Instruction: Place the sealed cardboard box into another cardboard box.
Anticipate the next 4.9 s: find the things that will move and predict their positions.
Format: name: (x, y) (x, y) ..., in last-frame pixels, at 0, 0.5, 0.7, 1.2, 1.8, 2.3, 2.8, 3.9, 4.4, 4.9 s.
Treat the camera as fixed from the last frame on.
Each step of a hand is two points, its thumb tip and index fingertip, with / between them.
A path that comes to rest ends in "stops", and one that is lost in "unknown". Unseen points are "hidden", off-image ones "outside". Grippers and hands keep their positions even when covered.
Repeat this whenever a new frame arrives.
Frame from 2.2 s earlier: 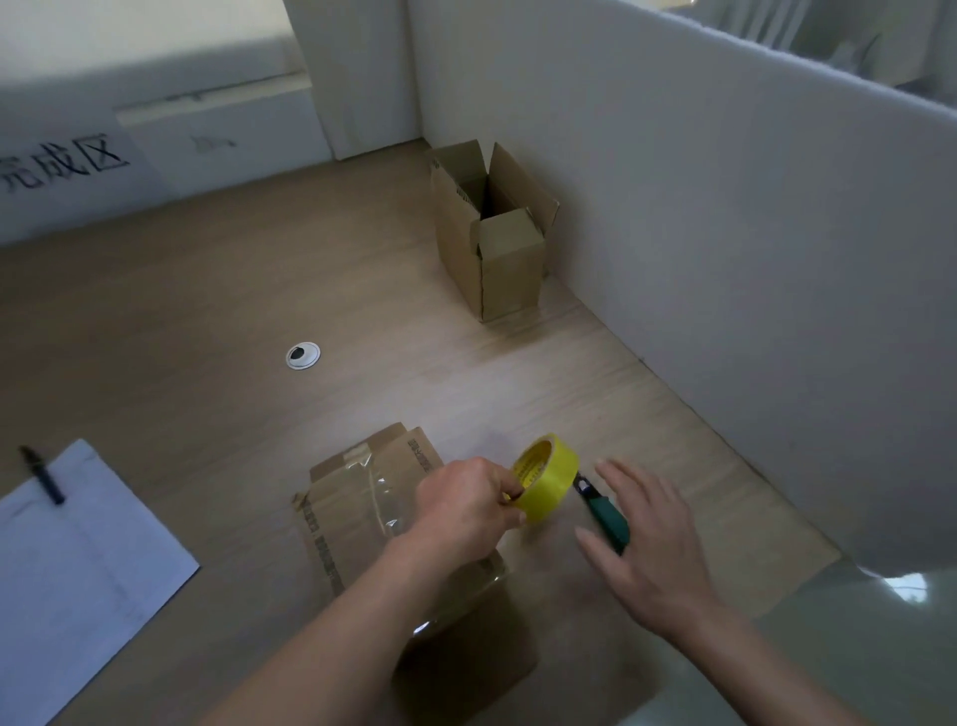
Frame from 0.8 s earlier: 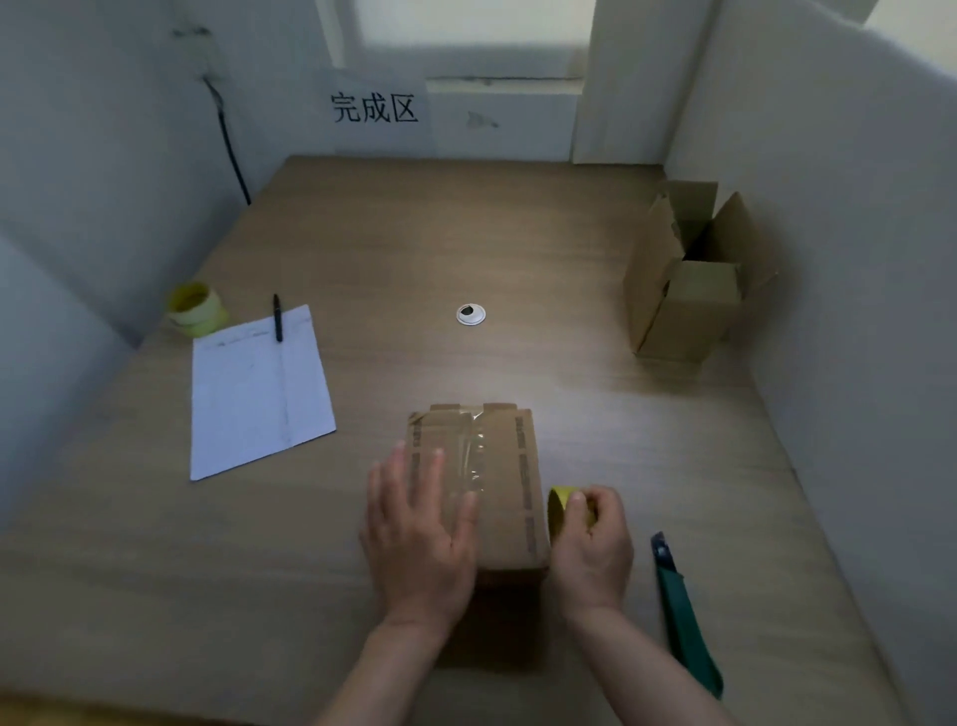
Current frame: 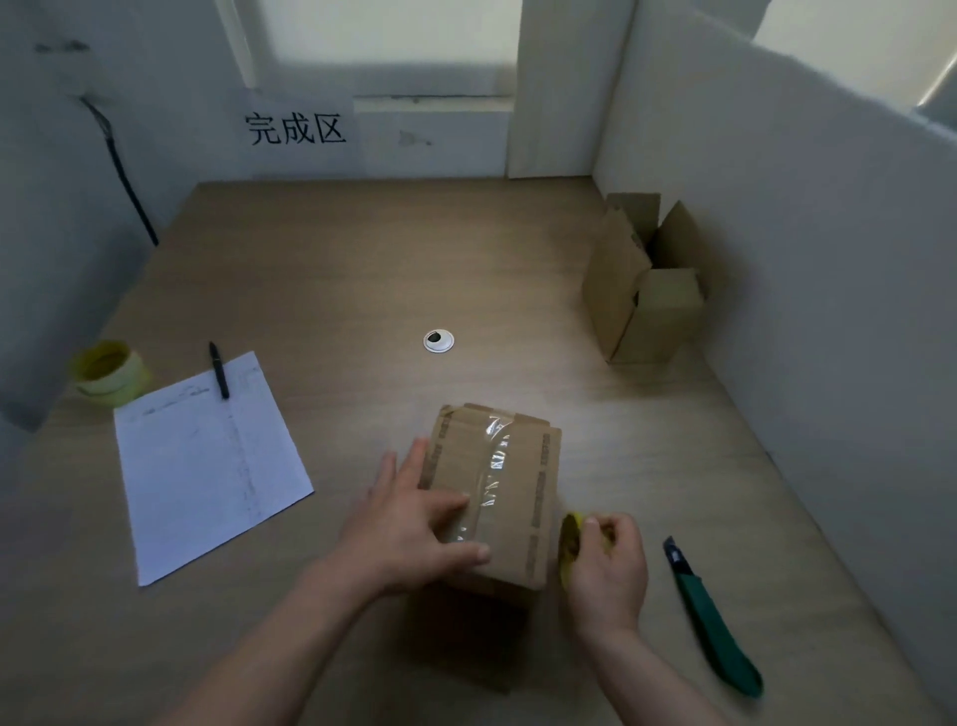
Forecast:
small taped cardboard box with white label: (487, 501) (469, 453) (447, 452) (490, 449) stops
yellow tape roll: (577, 548) (646, 541) (655, 533) (604, 556) (593, 633) (637, 507) (593, 451) hidden (581, 463) (588, 438)
left hand: (490, 549)/(472, 489) (434, 491)/(480, 459) (516, 476)/(489, 446) (511, 520)/(519, 444) (570, 596)/(567, 614) (469, 534)/(483, 554) (446, 516)/(452, 531) (498, 491)/(483, 460) (532, 497)/(524, 448) (523, 502)/(533, 450)
right hand: (591, 516)/(584, 525) (658, 509)/(655, 511) (664, 502)/(664, 513) (591, 526)/(595, 543) (564, 595)/(560, 616) (618, 520)/(594, 474) (564, 467)/(562, 420) (554, 468)/(541, 426) (545, 490)/(542, 442) (571, 466)/(603, 459)

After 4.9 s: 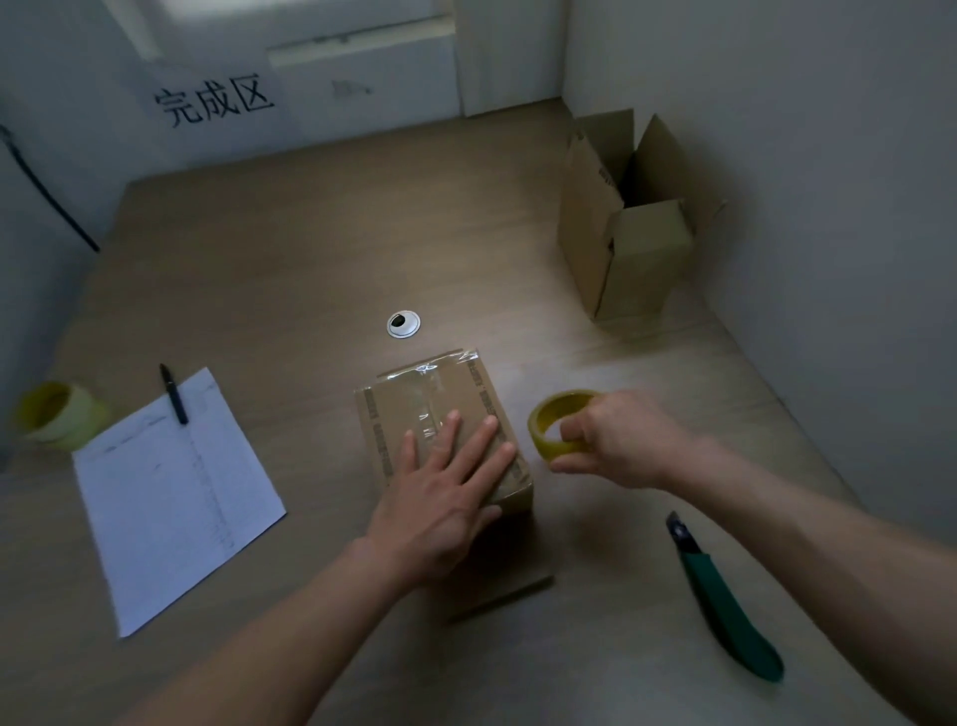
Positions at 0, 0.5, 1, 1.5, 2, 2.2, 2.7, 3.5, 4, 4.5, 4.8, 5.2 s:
small taped cardboard box with white label: (444, 445) (444, 445) (444, 445) (444, 445) (444, 445) (444, 445) (444, 445) (444, 445) (444, 445) (444, 445) (444, 445) (424, 485)
yellow tape roll: (565, 425) (574, 449) (581, 463) (591, 464) (591, 455) (593, 455) (594, 457) (567, 472) (553, 480) (598, 404) (594, 423) (536, 429)
green utility knife: (724, 602) (724, 602) (724, 602) (712, 594) (650, 602) (609, 582) (593, 568) (644, 567) (670, 566) stops
left hand: (498, 508)/(506, 445) (549, 485)/(541, 452) (558, 489)/(558, 467) (556, 487)/(562, 465) (561, 485)/(561, 468) (563, 489)/(561, 471) (561, 490)/(559, 472) (563, 484)/(559, 457) (539, 501)/(528, 463) (536, 498)/(531, 438) (524, 465)/(525, 428) (409, 499)/(364, 473)
right hand: (547, 461)/(584, 446) (566, 477)/(584, 475) (565, 492)/(579, 471) (706, 605)/(723, 567) (637, 612)/(633, 579) (590, 595)/(589, 563) (573, 578)/(562, 553) (553, 485)/(541, 431) (554, 481)/(528, 456) (569, 448)/(576, 442) (580, 445)/(583, 448) (521, 432)/(515, 433)

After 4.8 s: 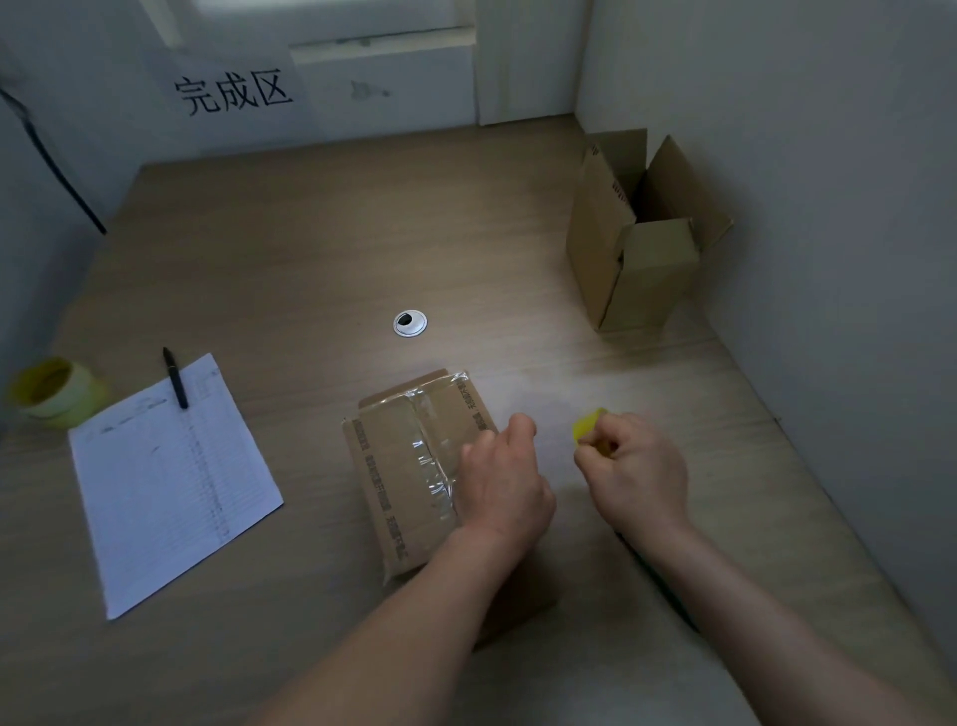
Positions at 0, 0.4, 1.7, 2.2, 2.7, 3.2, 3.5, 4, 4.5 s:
small taped cardboard box with white label: (437, 479) (435, 478) (434, 462) (440, 469) (435, 460) (434, 460) (432, 464) (429, 473) (417, 449)
yellow tape roll: (597, 430) (539, 432) (574, 504) (617, 594) (611, 599) stops
left hand: (526, 467)/(529, 430) (413, 493)/(368, 465) (464, 528)/(403, 449) (467, 524)/(408, 450) (470, 524)/(365, 432) (467, 518)/(362, 432) (453, 502)/(366, 436) (402, 471)/(388, 443) (369, 414)/(395, 436)
right hand: (583, 450)/(586, 453) (526, 434)/(520, 435) (567, 476)/(587, 485) (576, 663)/(597, 632) (435, 468)/(453, 372) (406, 385)/(445, 395) (434, 451)/(461, 376) (508, 455)/(503, 435) (520, 383)/(495, 431)

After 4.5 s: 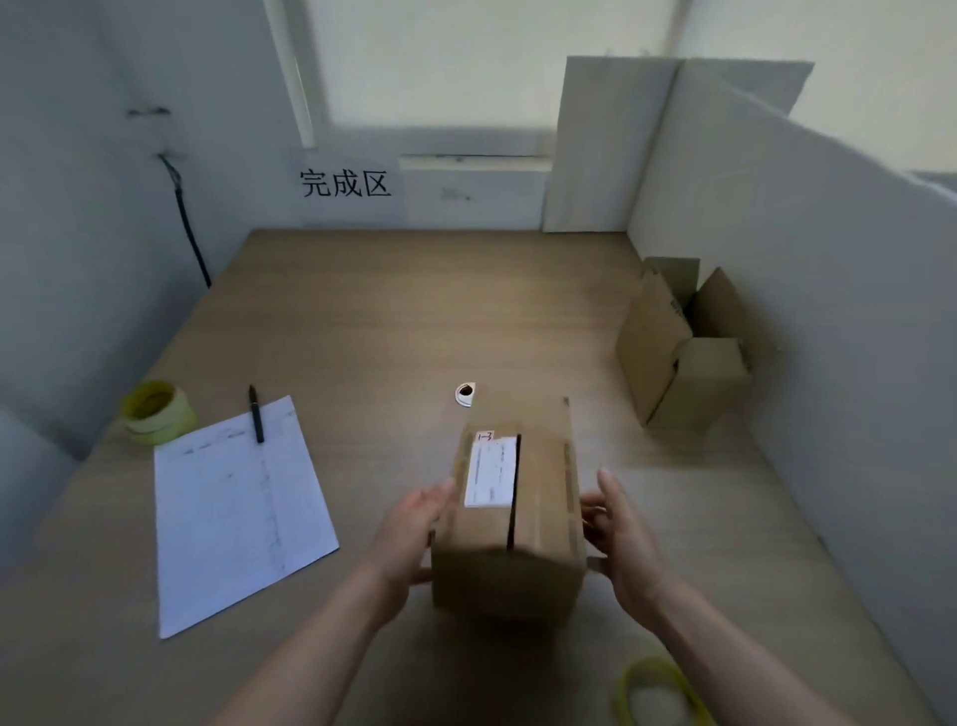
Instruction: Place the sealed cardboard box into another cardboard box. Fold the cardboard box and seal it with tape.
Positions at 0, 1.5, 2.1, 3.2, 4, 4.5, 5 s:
small taped cardboard box with white label: (508, 512) (612, 342) (605, 364) stops
left hand: (458, 474)/(471, 498) (554, 390)/(530, 365) (189, 641)/(165, 589) unknown
right hand: (592, 466)/(558, 507) (603, 372)/(596, 348) (252, 594)/(257, 535) unknown

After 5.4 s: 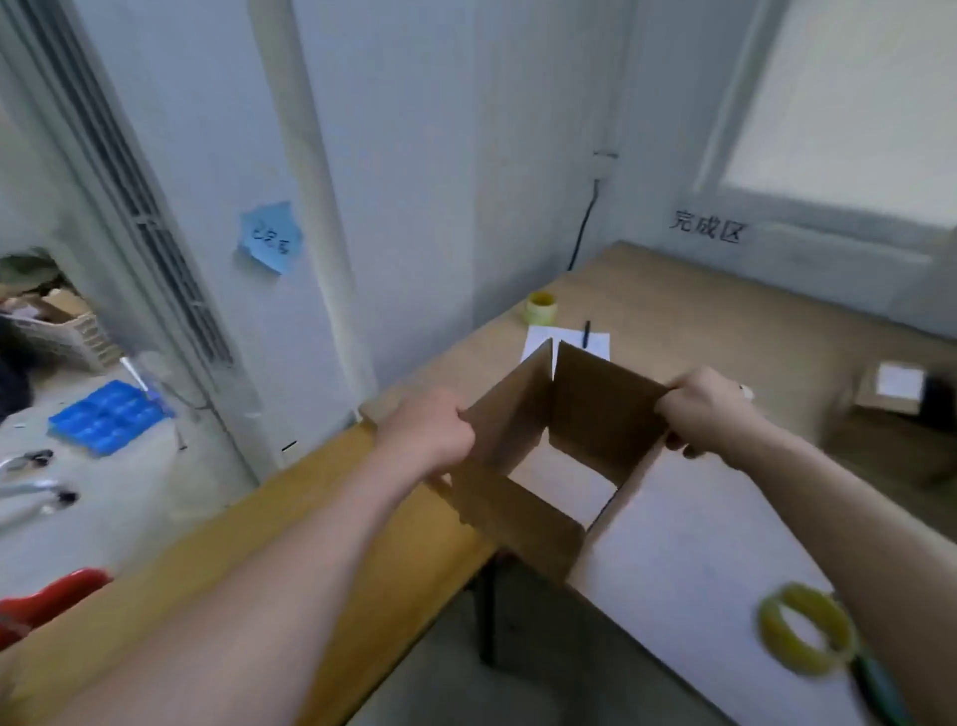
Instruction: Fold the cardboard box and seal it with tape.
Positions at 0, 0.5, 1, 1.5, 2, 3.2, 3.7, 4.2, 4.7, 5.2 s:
folding cardboard box with barcode labels: (556, 457) (651, 445) (672, 437) (684, 431) (685, 433) (686, 473) (706, 493) stops
left hand: (457, 432)/(460, 443) (617, 425)/(596, 427) (621, 417)/(634, 412) (639, 407)/(648, 406) (645, 408)/(662, 388) (665, 491)/(681, 436) (672, 531)/(664, 519) (682, 525)/(678, 469) (704, 553)/(685, 460) (649, 470)/(670, 466)
right hand: (675, 408)/(659, 422) (730, 405)/(758, 412) (758, 449)/(767, 443) (756, 447)/(764, 437) (754, 439)/(760, 424) (730, 469)/(760, 427) (728, 527)/(801, 460) (689, 504)/(805, 454) (744, 505)/(832, 469) (801, 547)/(827, 456)

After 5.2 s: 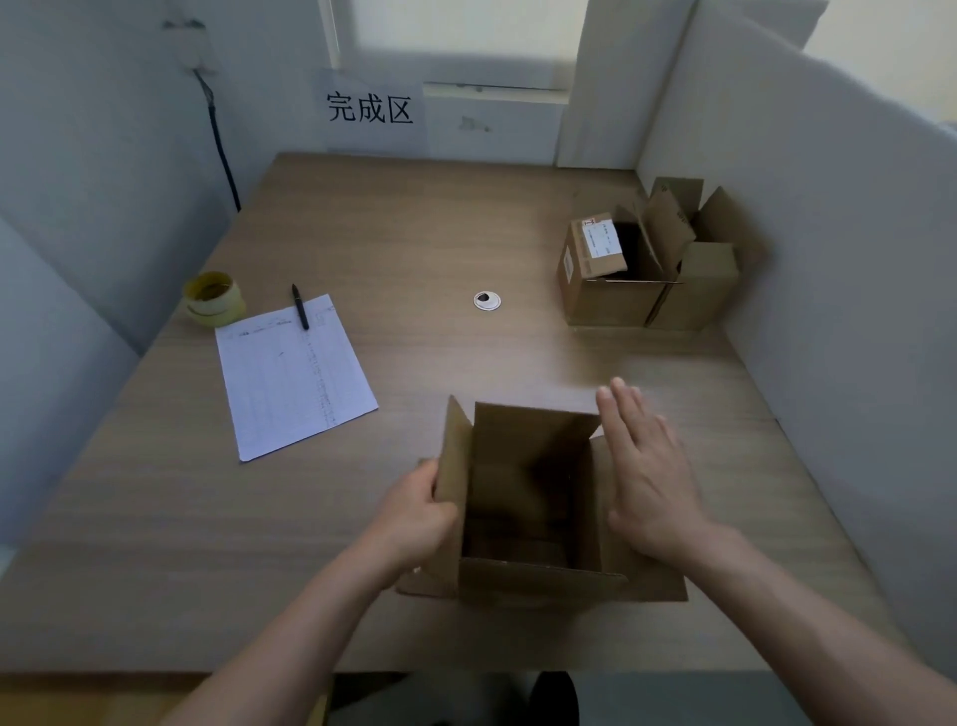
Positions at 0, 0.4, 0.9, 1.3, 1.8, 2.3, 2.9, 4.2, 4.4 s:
yellow tape roll: (646, 518) (646, 518) (646, 518) (646, 518) (646, 518) (646, 518) (597, 416) (532, 410) (529, 405)
folding cardboard box with barcode labels: (531, 506) (506, 502) (526, 505) (518, 465) (496, 462) (511, 433) (511, 436) (509, 422) (509, 422)
left hand: (454, 512)/(472, 480) (418, 453)/(428, 433) (523, 514)/(502, 467) (477, 480)/(500, 448) (490, 468)/(459, 437) (524, 432)/(506, 398) (526, 430)/(507, 401) (494, 380)/(498, 393) (453, 395)/(461, 408)
right hand: (619, 486)/(608, 387) (546, 496)/(521, 477) (528, 503)/(523, 438) (594, 502)/(565, 427) (528, 444)/(527, 392) (580, 448)/(582, 413) (614, 421)/(611, 436) (523, 426)/(536, 412) (540, 411)/(542, 399)

